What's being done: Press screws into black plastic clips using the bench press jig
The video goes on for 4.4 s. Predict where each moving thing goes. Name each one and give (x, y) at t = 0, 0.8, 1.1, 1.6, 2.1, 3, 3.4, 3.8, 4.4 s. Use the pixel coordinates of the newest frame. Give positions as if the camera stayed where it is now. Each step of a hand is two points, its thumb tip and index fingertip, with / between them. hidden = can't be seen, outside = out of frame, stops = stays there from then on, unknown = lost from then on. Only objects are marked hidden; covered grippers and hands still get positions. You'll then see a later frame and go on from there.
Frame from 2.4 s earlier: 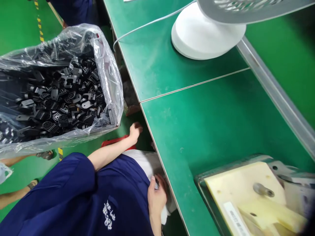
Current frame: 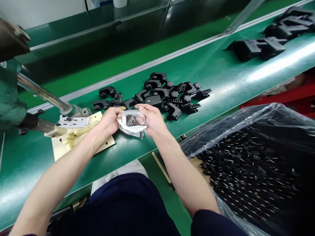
small clear bag of screws: (132, 123) (132, 131) (128, 130) (128, 129) (130, 128) (128, 130) (125, 134) (127, 130) (128, 123)
left hand: (125, 113)/(124, 107) (126, 125)/(123, 110) (124, 134)/(121, 115) (119, 117)/(115, 108) (120, 110)/(118, 103) (120, 131)/(111, 112) (121, 126)/(120, 109) (116, 125)/(117, 112) (118, 116)/(118, 107)
right hand: (136, 105)/(133, 107) (139, 128)/(137, 120) (133, 126)/(129, 118) (133, 119)/(131, 114) (136, 120)/(134, 113) (138, 126)/(138, 123) (130, 122)/(126, 122) (132, 120)/(131, 124) (135, 103)/(140, 117)

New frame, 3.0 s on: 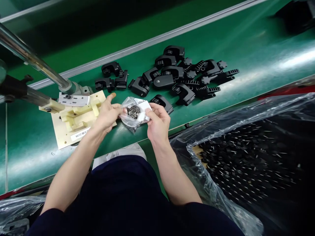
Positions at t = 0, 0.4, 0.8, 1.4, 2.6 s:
small clear bag of screws: (134, 112) (130, 117) (133, 112) (135, 105) (138, 105)
left hand: (125, 112)/(116, 92) (126, 107)/(126, 89) (121, 106)/(123, 92) (124, 96)/(125, 87) (128, 104)/(132, 91)
right hand: (146, 108)/(146, 105) (138, 103)/(132, 104) (140, 101)/(138, 106) (145, 80)/(150, 98) (144, 101)/(143, 94)

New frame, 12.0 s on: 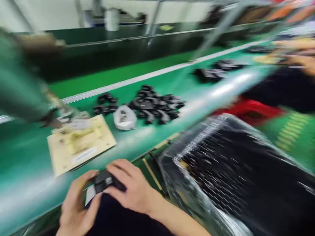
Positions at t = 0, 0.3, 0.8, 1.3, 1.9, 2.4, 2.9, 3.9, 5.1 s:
black plastic clip: (107, 182) (100, 144) (80, 134) (79, 137) stops
right hand: (99, 188)/(101, 168) (97, 146)/(93, 137) (74, 139)/(73, 128) (81, 164)/(81, 161) (76, 185)/(80, 184) (90, 183)/(87, 191) (84, 199)/(90, 195) (119, 115)/(118, 116) (103, 141)/(106, 144)

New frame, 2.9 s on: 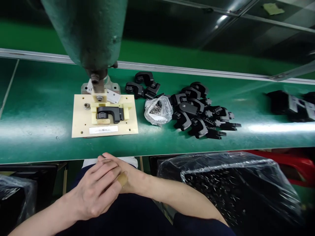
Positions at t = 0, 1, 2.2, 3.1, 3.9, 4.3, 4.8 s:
small metal screw: hidden hidden hidden (101, 153) (108, 144) (103, 104) (101, 101)
left hand: (116, 182)/(121, 181) (101, 164)/(108, 158) (107, 151)/(110, 144) (99, 153)/(96, 141) (96, 152)/(90, 138) (96, 105)/(89, 89) (98, 103)/(96, 85)
right hand: (96, 171)/(100, 169) (160, 107)/(157, 108) (140, 132)/(140, 136) (104, 153)/(100, 154) (109, 143)/(104, 146) (104, 104)/(102, 108) (104, 102)/(100, 105)

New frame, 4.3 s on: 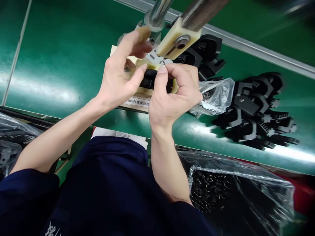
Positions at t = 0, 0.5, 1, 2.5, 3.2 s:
small metal screw: (163, 64) (161, 58) (164, 58) (163, 57) hidden
left hand: (148, 65)/(153, 29) (156, 59)/(171, 19) (162, 58)/(174, 10) (173, 56)/outside (171, 48)/outside
right hand: (165, 63)/(157, 71) (166, 60)/(156, 65) (168, 57)/(160, 69) (173, 52)/(161, 69) (193, 54)/(180, 75)

